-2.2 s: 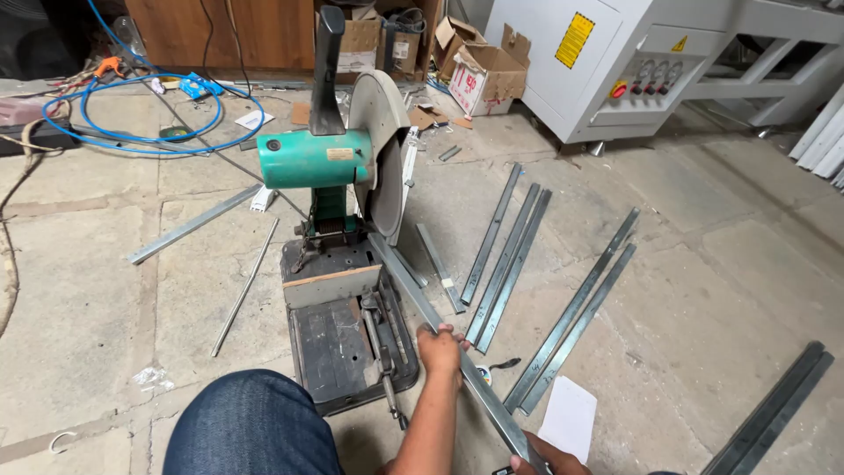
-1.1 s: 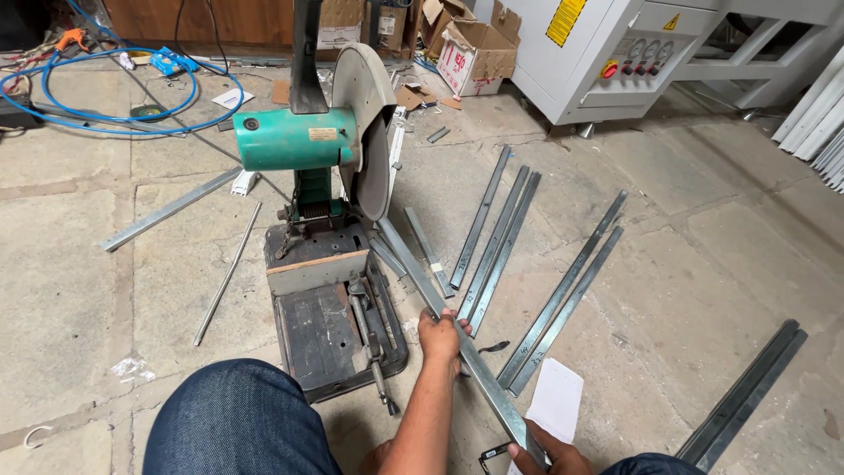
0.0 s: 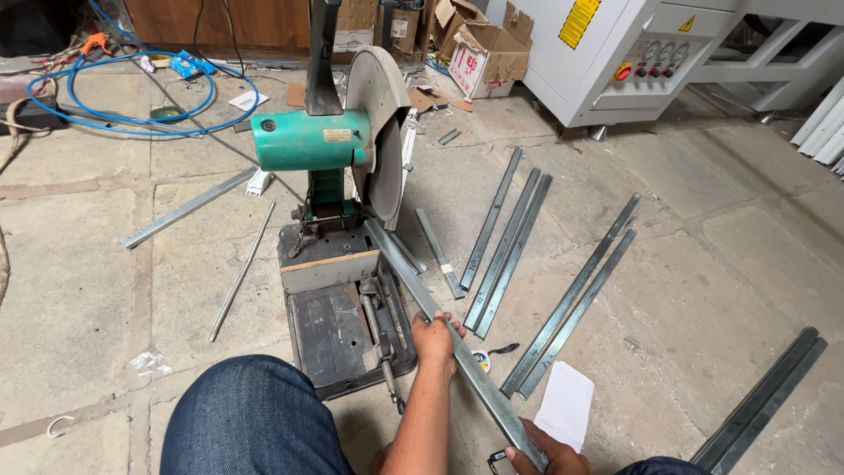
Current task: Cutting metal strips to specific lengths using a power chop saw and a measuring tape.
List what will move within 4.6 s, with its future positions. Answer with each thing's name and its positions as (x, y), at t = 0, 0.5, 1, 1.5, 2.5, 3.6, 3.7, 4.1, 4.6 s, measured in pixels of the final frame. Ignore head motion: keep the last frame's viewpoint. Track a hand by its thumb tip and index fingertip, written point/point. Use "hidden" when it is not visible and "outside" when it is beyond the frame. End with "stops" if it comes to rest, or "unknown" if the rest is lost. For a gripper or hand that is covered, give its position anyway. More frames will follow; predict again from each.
long galvanized metal channel strip: (468, 365) (468, 361) (469, 361) (470, 362) (473, 364) (472, 363) (475, 364) (497, 369) (527, 347)
left hand: (438, 311)/(439, 309) (441, 309)/(442, 307) (442, 309)/(442, 308) (442, 308)/(443, 308) (441, 309)/(444, 308) (443, 309)/(447, 310) (442, 310)/(445, 310) (459, 322)/(462, 320) (505, 301)/(503, 300)
right hand: (511, 449)/(518, 423) (511, 449)/(525, 427) (511, 450)/(524, 427) (512, 450)/(524, 427) (517, 454)/(530, 430) (519, 457)/(534, 433) (520, 457)/(534, 432) (565, 463)/(577, 444) (602, 451)/(619, 430)

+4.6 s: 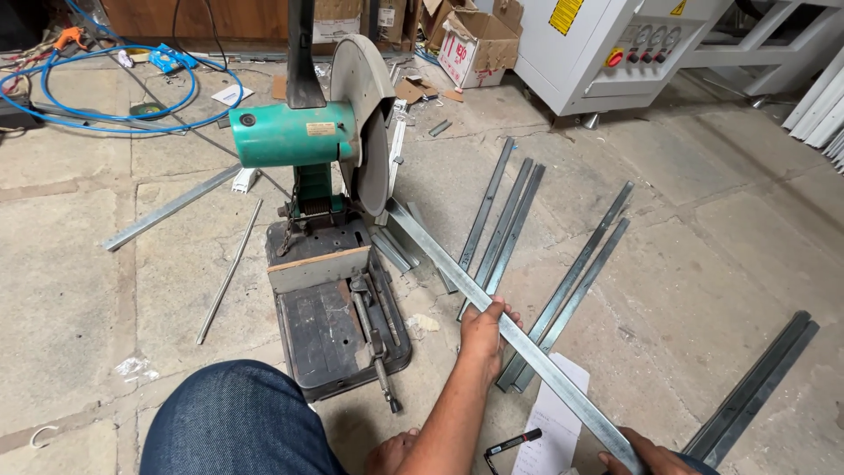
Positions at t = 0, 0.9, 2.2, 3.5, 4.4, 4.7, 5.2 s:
left hand: (502, 302)/(499, 300) (494, 305)/(493, 286) (498, 307)/(491, 307) (496, 305)/(493, 290) (488, 306)/(488, 301) (484, 308)/(482, 297) (471, 307)/(479, 301)

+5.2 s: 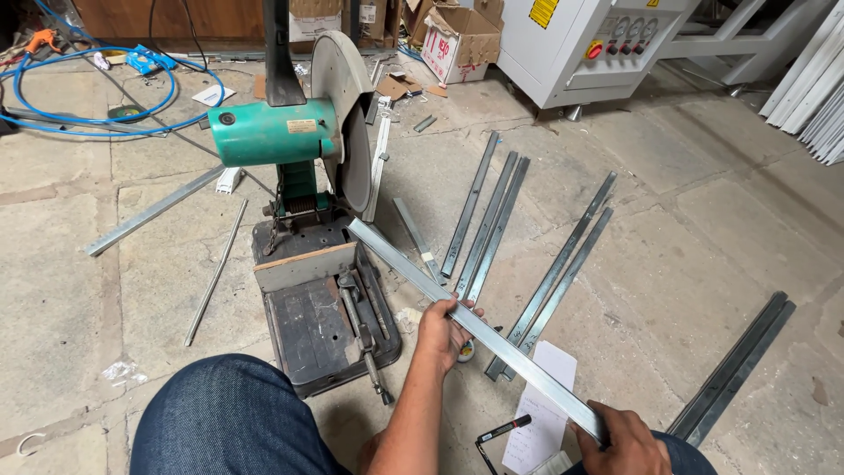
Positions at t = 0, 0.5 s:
long galvanized metal channel strip: (496, 343) (513, 342)
left hand: (451, 300)/(458, 295) (482, 301)/(480, 297)
right hand: (575, 433)/(593, 408) (605, 450)/(623, 434)

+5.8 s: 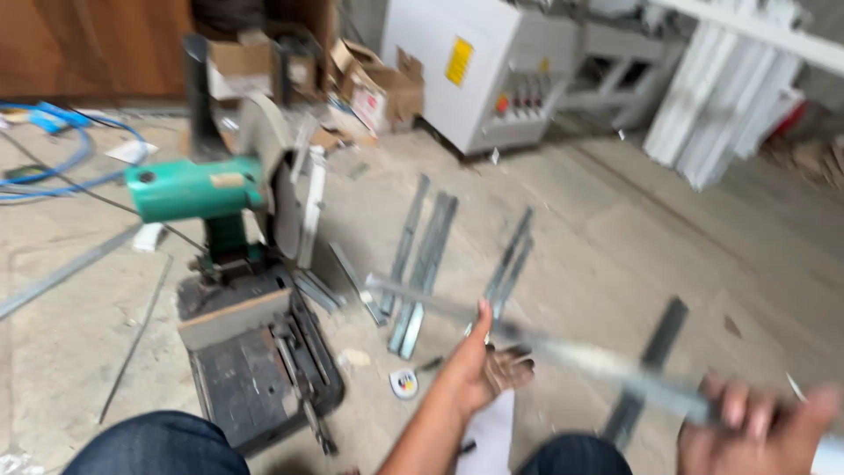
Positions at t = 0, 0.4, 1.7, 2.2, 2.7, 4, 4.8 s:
long galvanized metal channel strip: (593, 362) outside (505, 309) (465, 342) (470, 346) (540, 392) (539, 397)
left hand: (474, 307)/(490, 332) (492, 301)/(508, 308) (510, 303)/(504, 313) (423, 303)/(430, 306) (421, 301)/(426, 299) (413, 307)/(424, 303) (415, 297)/(422, 305)
right hand: outside/(796, 414) (796, 272)/(829, 299) unknown

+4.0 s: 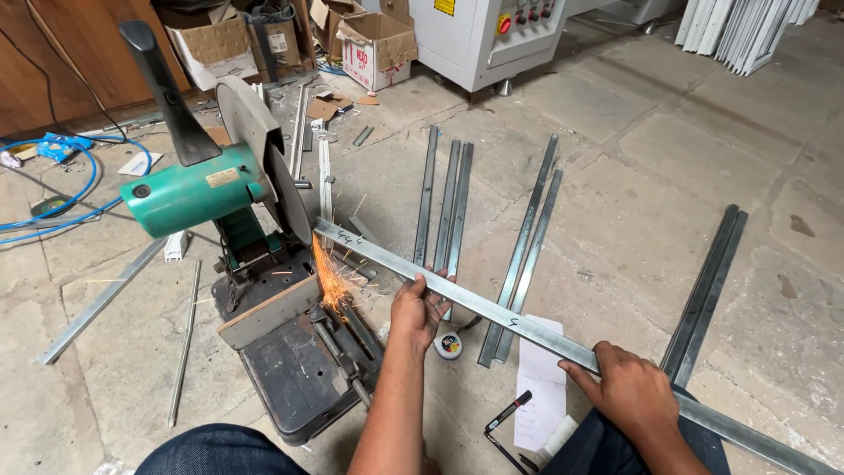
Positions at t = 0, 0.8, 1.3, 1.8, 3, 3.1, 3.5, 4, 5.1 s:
long galvanized metal channel strip: (561, 346) (560, 351) (565, 354) (557, 350) (541, 346) (536, 344) (527, 336) (523, 333) (490, 343)
left hand: (418, 274)/(431, 268) (418, 264)/(428, 270) (423, 270)/(431, 274) (430, 268)/(433, 271) (430, 275)/(439, 281) (429, 275)/(439, 280) (428, 260)/(434, 271) (431, 276)/(430, 263) (409, 287)/(417, 284)
right hand: (564, 364)/(603, 373) (566, 369)/(598, 375) (565, 369)/(599, 375) (566, 372)/(601, 378) (565, 377)/(601, 380) (564, 375)/(601, 378) (567, 376)/(602, 384) (569, 373)/(600, 377) (554, 400)/(572, 381)

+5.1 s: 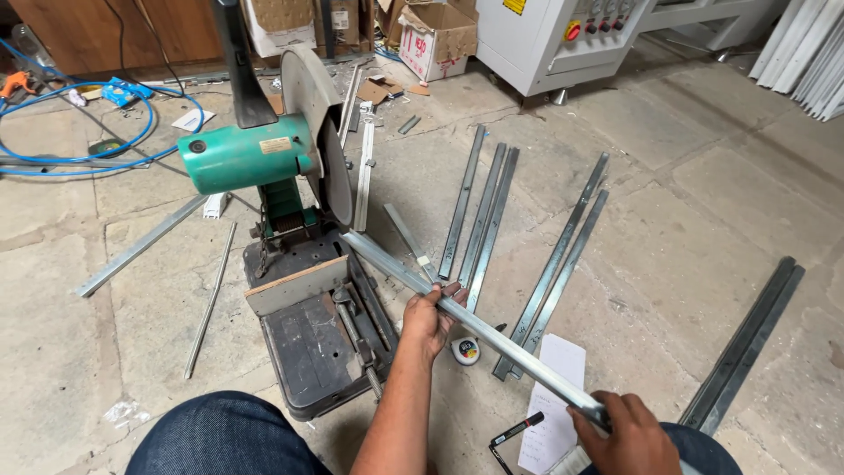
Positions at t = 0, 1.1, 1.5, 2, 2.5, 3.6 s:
long galvanized metal channel strip: (514, 352) (477, 358) (477, 354) (496, 332) (505, 328) (507, 310)
left hand: (436, 286)/(444, 283) (404, 283)/(420, 282) (410, 286)/(430, 282) (430, 274)/(444, 267) (449, 264)/(450, 269) (460, 255)/(468, 265)
right hand: (576, 420)/(597, 403) (523, 429)/(548, 414) (535, 428)/(562, 414) (568, 417)/(598, 405) (599, 406)/(615, 398) (610, 382)/(607, 387)

